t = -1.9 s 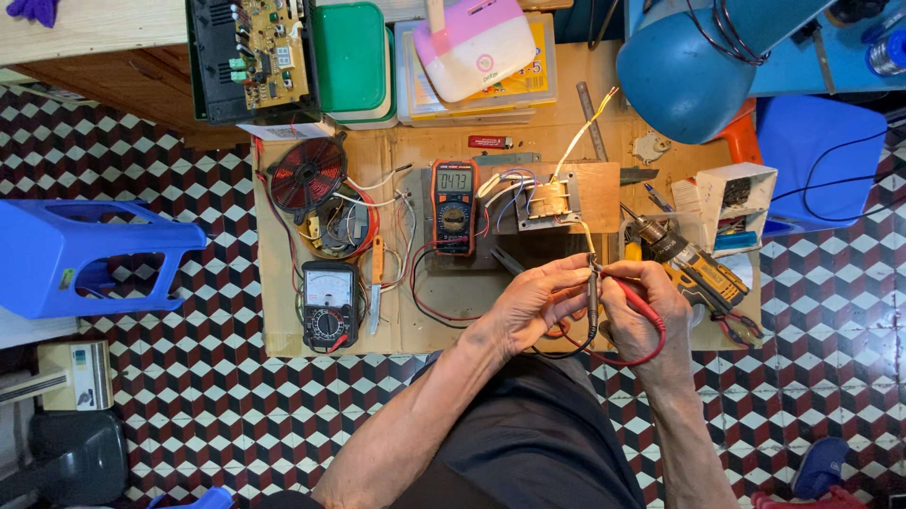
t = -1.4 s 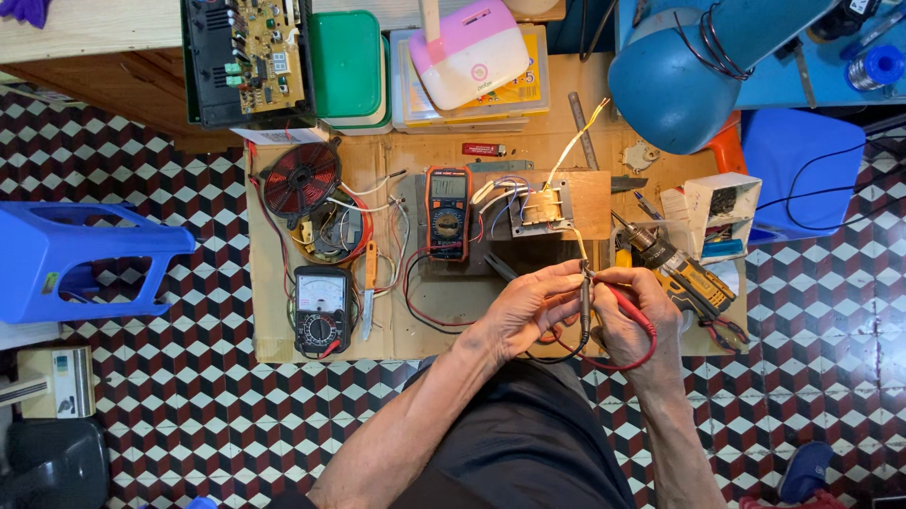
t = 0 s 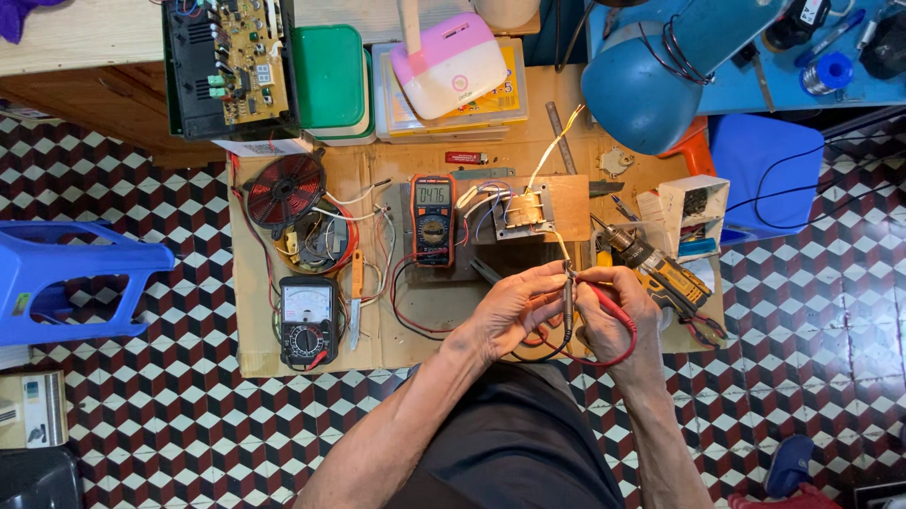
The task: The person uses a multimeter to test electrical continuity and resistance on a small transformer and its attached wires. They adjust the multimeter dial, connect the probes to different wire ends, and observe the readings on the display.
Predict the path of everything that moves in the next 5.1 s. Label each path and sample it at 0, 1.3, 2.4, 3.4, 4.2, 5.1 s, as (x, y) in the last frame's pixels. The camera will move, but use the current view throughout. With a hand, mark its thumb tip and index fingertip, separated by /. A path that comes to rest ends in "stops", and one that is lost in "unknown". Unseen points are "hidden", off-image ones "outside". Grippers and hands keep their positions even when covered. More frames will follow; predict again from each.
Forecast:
black multimeter probe: (568, 307) (574, 294) (497, 322) (468, 218) (467, 201) (496, 213)
red multimeter probe: (607, 303) (624, 280) (629, 219) (556, 140) (534, 159) (577, 205)
left hand: (557, 278)/(570, 267) (562, 267)/(570, 255) (502, 289)/(519, 280) (489, 180)/(498, 178) (494, 163)/(498, 160) (501, 169)/(508, 170)
right hand: (581, 289)/(586, 281) (599, 273)/(597, 260) (606, 244)/(606, 195) (539, 132)/(538, 140) (520, 163)/(525, 173) (572, 180)/(559, 170)

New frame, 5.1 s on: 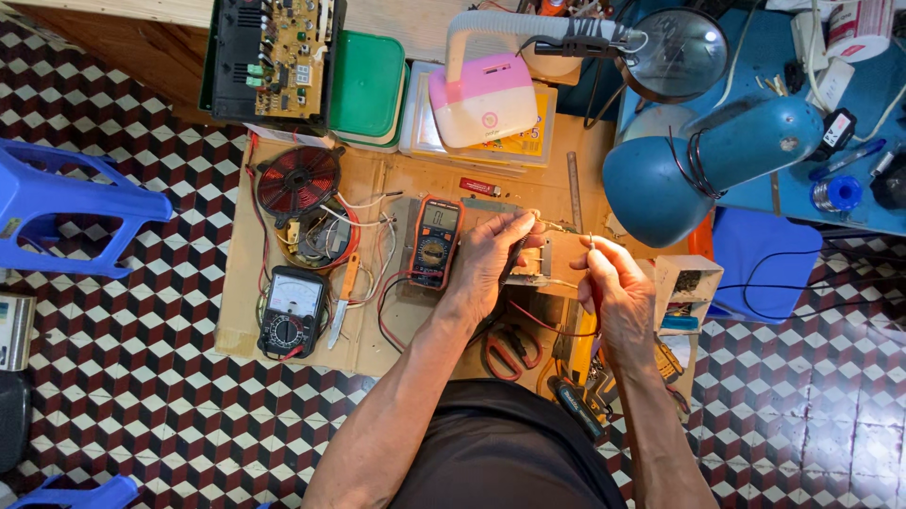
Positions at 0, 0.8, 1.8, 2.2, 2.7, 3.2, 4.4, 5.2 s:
black multimeter probe: (511, 259) (519, 259) (523, 259) (521, 262) (515, 269) (538, 268) (550, 275) (519, 326)
red multimeter probe: (593, 276) (593, 284) (596, 285) (603, 279) (600, 278) (601, 275) (609, 278) (618, 274)
left hand: (528, 219)/(533, 219) (540, 219)/(545, 220) (542, 218)/(547, 218) (541, 223)/(545, 223) (535, 233)/(543, 236) (560, 241)/(566, 241) (572, 252)/(578, 252) (531, 286)/(539, 281)
right hand: (596, 251)/(584, 234) (590, 247)/(593, 223) (594, 247)/(594, 224) (601, 239)/(593, 226) (600, 243)/(592, 231) (600, 246)/(596, 233) (611, 247)/(606, 235) (625, 244)/(620, 228)

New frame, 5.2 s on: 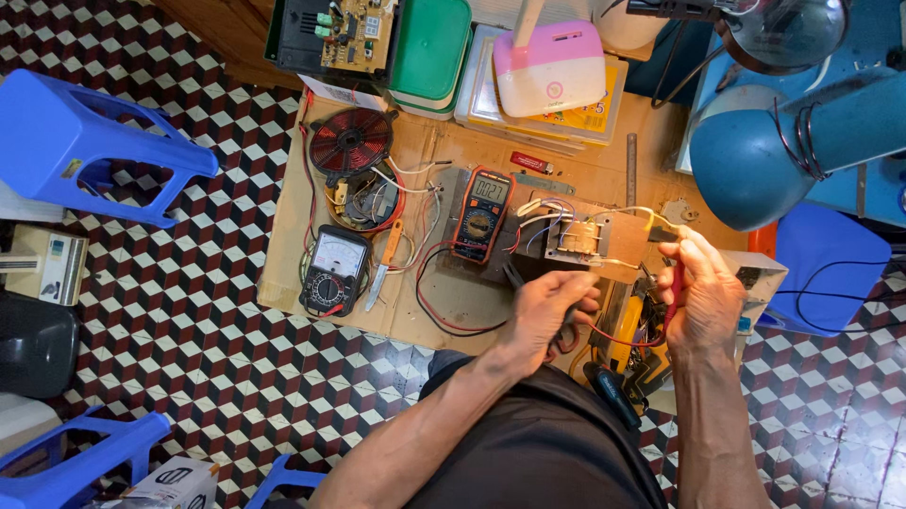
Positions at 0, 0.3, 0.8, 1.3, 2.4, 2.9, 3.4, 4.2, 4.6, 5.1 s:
black multimeter probe: (565, 320) (506, 302) (509, 293) (497, 301) (491, 292) (495, 284) (506, 283) (537, 269) (540, 267) (545, 263)
red multimeter probe: (677, 277) (618, 304) (591, 300) (594, 307) (600, 310) (591, 295) (571, 290) (582, 292) (585, 285) (595, 291)
left hand: (584, 279)/(589, 276) (522, 271)/(526, 267) (517, 259)/(525, 253) (508, 265)/(522, 261) (519, 258)/(529, 262) (519, 258)/(528, 263) (526, 250)/(538, 254) (557, 233)/(569, 238) (563, 236)/(573, 241) (567, 231)/(577, 235)
right hand: (688, 246)/(683, 230) (616, 273)/(608, 267) (586, 269)/(575, 263) (588, 273)/(575, 265) (595, 270)/(585, 261) (567, 268)/(567, 253) (568, 259)/(562, 248) (589, 258)/(584, 240) (588, 250)/(581, 235) (596, 254)/(591, 238)

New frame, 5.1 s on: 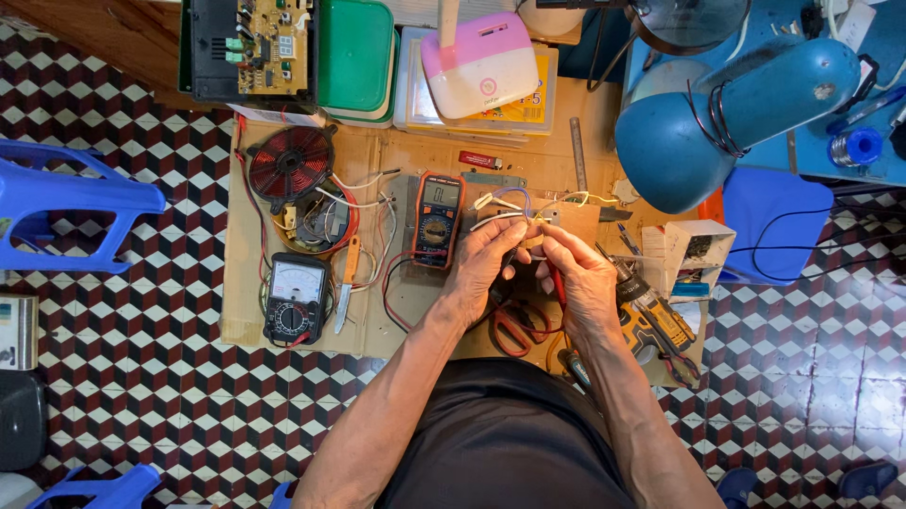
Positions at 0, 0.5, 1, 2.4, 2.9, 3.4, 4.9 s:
black multimeter probe: (503, 260) (483, 257) (498, 248) (501, 257) (515, 262) (518, 266) (518, 270)
red multimeter probe: (556, 279) (552, 274) (551, 276) (548, 269) (557, 257) (562, 256) (560, 263)
left hand: (518, 225)/(530, 226) (503, 227)/(511, 226) (520, 219)/(529, 224) (520, 229)/(529, 234) (533, 233)/(540, 239) (535, 237)/(543, 241) (535, 240)/(550, 250)
right hand: (552, 242)/(545, 226) (555, 243)/(547, 227) (558, 248)/(551, 229) (553, 237)/(546, 228) (560, 227)/(550, 219) stops

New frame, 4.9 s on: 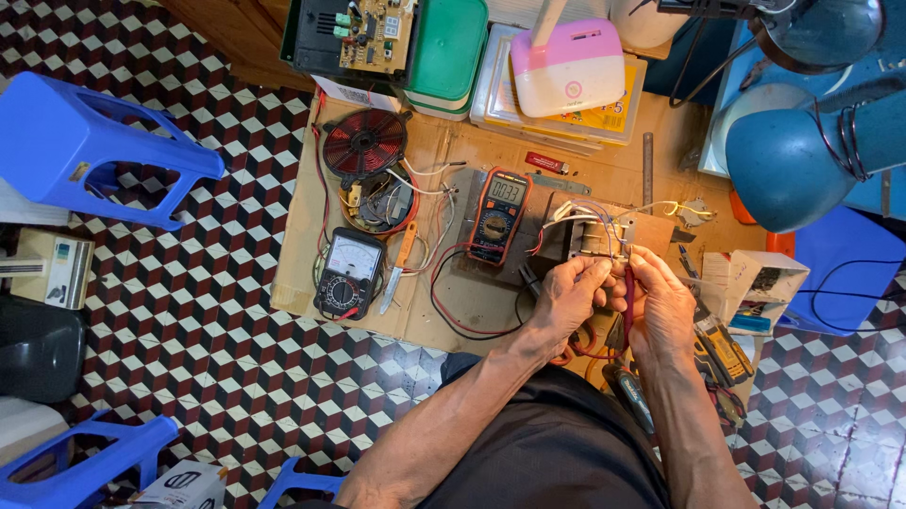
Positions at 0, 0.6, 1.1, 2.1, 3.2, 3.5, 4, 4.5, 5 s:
black multimeter probe: (583, 290) (550, 284) (466, 253) (482, 272) (495, 271) stops
red multimeter probe: (628, 290) (620, 294) (569, 338) (537, 274) (535, 277) (535, 278) (543, 286) (525, 295) (527, 297)
left hand: (606, 263)/(619, 275) (572, 260)/(581, 263) (489, 206)/(507, 225) (497, 247)/(503, 251) (513, 246)/(519, 246) stops
right hand: (640, 258)/(627, 246) (632, 262)/(624, 249) (586, 306)/(574, 295) (539, 246)/(534, 252) (540, 242)/(532, 244) (539, 243)/(533, 248) (558, 252)/(539, 247) (531, 267)/(522, 256) (535, 271)/(525, 259)

